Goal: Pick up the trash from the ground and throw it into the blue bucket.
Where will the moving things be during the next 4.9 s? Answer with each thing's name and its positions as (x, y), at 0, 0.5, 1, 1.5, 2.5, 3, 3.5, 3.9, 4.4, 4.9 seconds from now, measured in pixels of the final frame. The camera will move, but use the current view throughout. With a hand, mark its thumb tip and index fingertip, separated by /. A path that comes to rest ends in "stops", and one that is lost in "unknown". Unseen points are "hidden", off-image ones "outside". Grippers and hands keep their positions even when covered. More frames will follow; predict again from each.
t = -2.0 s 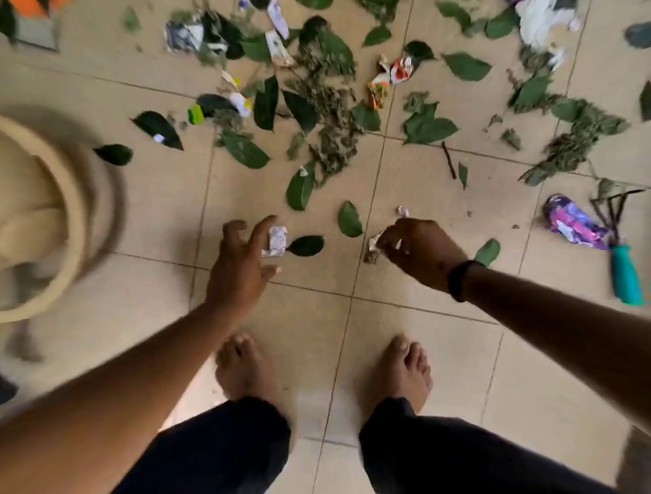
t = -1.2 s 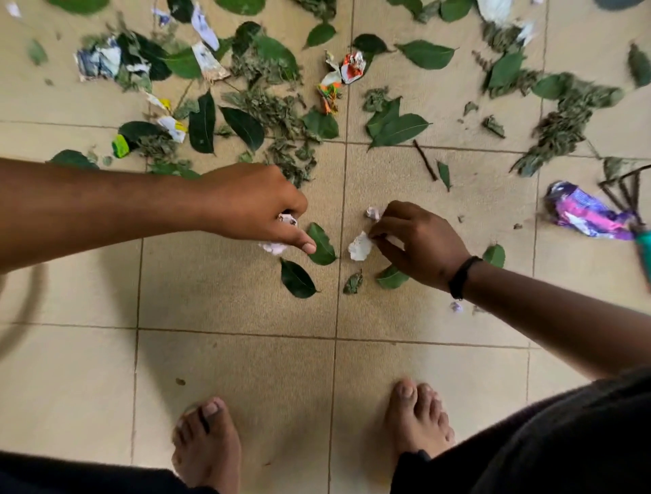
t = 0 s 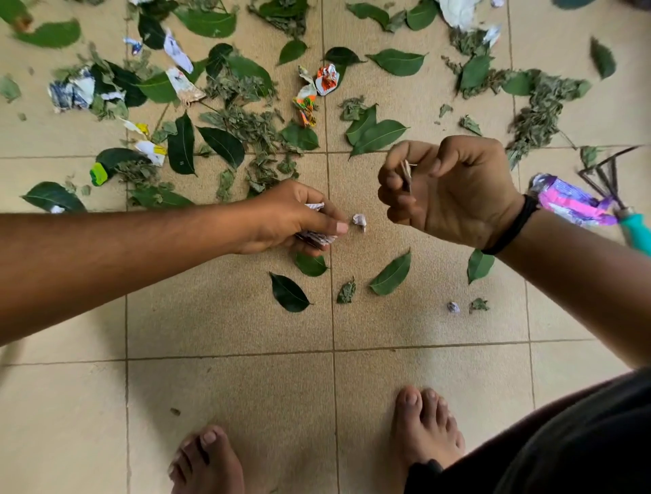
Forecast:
white printed paper scrap: (317, 228) (354, 215) (357, 220) (355, 189) outside outside outside outside outside hidden
left hand: (341, 232)/(342, 228) (363, 234)/(366, 210) (365, 229)/(367, 218) (377, 195)/(372, 194) outside outside outside outside outside outside
right hand: (430, 171)/(386, 171) (422, 277)/(427, 264) (442, 304)/(447, 289) (396, 244)/(405, 251) outside (252, 189)/(250, 186) (248, 202)/(246, 201) (235, 176)/(241, 179) (158, 121)/(126, 112) (60, 189)/(52, 196)

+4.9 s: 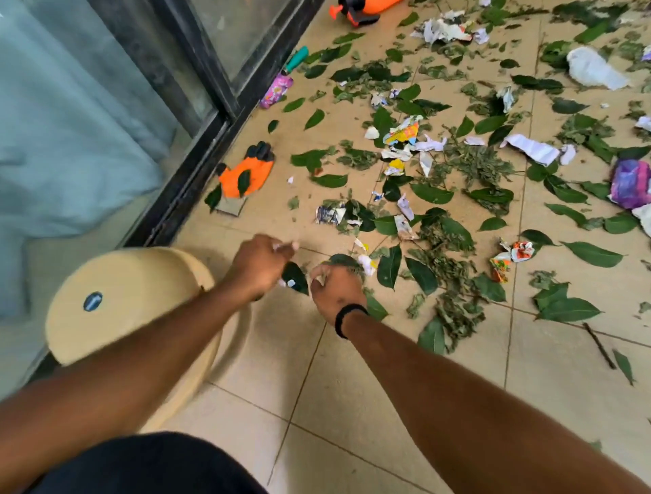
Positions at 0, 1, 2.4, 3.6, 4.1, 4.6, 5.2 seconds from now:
tiny white paper bit: (290, 283) (293, 289) (324, 288) hidden hidden hidden hidden
left hand: (295, 248)/(284, 273) (298, 288)/(288, 285) (345, 287)/(343, 298) unknown
right hand: (315, 277)/(308, 280) (333, 266)/(324, 261) (395, 283)/(392, 281) unknown

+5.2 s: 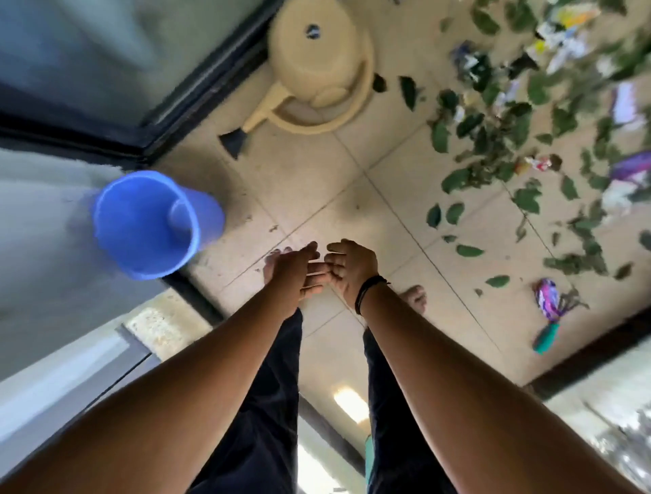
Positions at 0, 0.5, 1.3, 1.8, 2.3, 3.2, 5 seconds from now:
pink and purple wrapper: (548, 299) (548, 299) (548, 299) (547, 299) (552, 248) (629, 209) (143, 232)
orange candy wrapper: (523, 165) (523, 165) (523, 165) (523, 165) (523, 165) (580, 154) (125, 244)
left hand: (323, 246)/(330, 260) (549, 301)/(539, 313) (550, 289)/(545, 293) (531, 300)/(514, 299) (541, 209)/(533, 208) (593, 144)/(606, 142) (115, 254)/(125, 253)
right hand: (348, 246)/(332, 252) (560, 322)/(548, 322) (563, 301)/(555, 301) (535, 316)/(535, 304) (556, 260)/(564, 249) outside/(637, 211) (165, 208)/(173, 209)

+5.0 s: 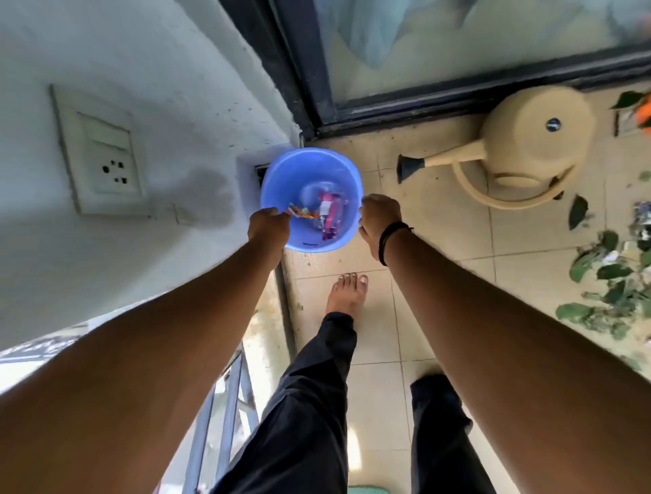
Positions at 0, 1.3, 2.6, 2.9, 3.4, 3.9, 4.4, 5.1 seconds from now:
beige printed paper piece: outside outside outside (646, 276) outside hidden hidden hidden
narrow yellow and white scrap: (624, 248) (624, 248) (624, 248) (624, 248) (624, 248) (624, 248) (623, 249) outside
left hand: (291, 216)/(293, 218) (636, 341)/(633, 340) outside (638, 266)/outside outside (644, 243)/(643, 246) (631, 243)/(634, 244) outside
right hand: (369, 208)/(365, 208) outside outside outside outside outside (646, 264)/(640, 264) (618, 256)/(617, 249)

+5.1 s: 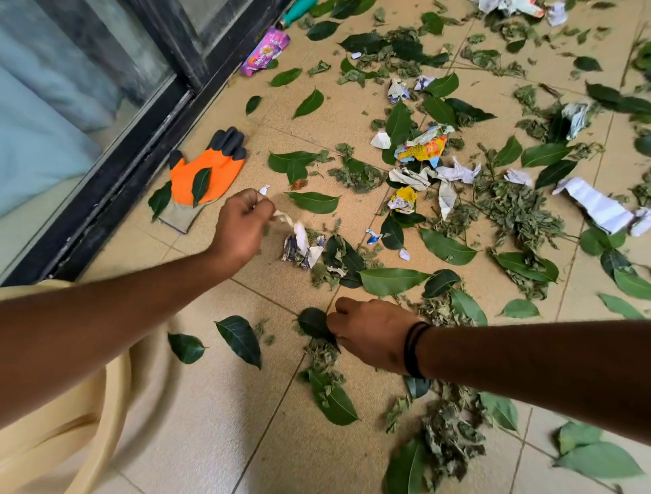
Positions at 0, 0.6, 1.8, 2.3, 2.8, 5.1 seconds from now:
narrow yellow and white scrap: (290, 224) (265, 169) hidden hidden hidden hidden
left hand: (268, 207)/(267, 218) (246, 147)/(240, 147) unknown
right hand: (336, 335)/(331, 322) (308, 253)/(310, 237) unknown

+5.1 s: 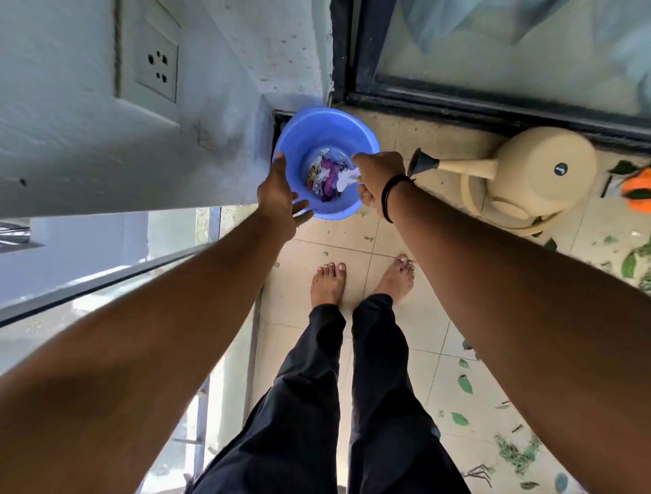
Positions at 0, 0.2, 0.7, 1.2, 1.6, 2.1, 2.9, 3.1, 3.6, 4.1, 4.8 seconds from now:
small twisted white scrap: hidden hidden hidden hidden hidden hidden (614, 301) (614, 301) (608, 300) (623, 308) (641, 299)
tiny pale pink scrap: hidden hidden hidden hidden hidden hidden (636, 332) (636, 332) (605, 319) hidden hidden
left hand: (316, 243)/(320, 245) (289, 173)/(304, 191) (335, 279)/(362, 294) unknown
right hand: (353, 155)/(355, 163) (369, 156)/(366, 165) outside outside outside outside (622, 371)/(618, 368) (620, 350)/(616, 343) (599, 320)/(610, 321) (617, 328)/(623, 332) (618, 301)/(612, 296)

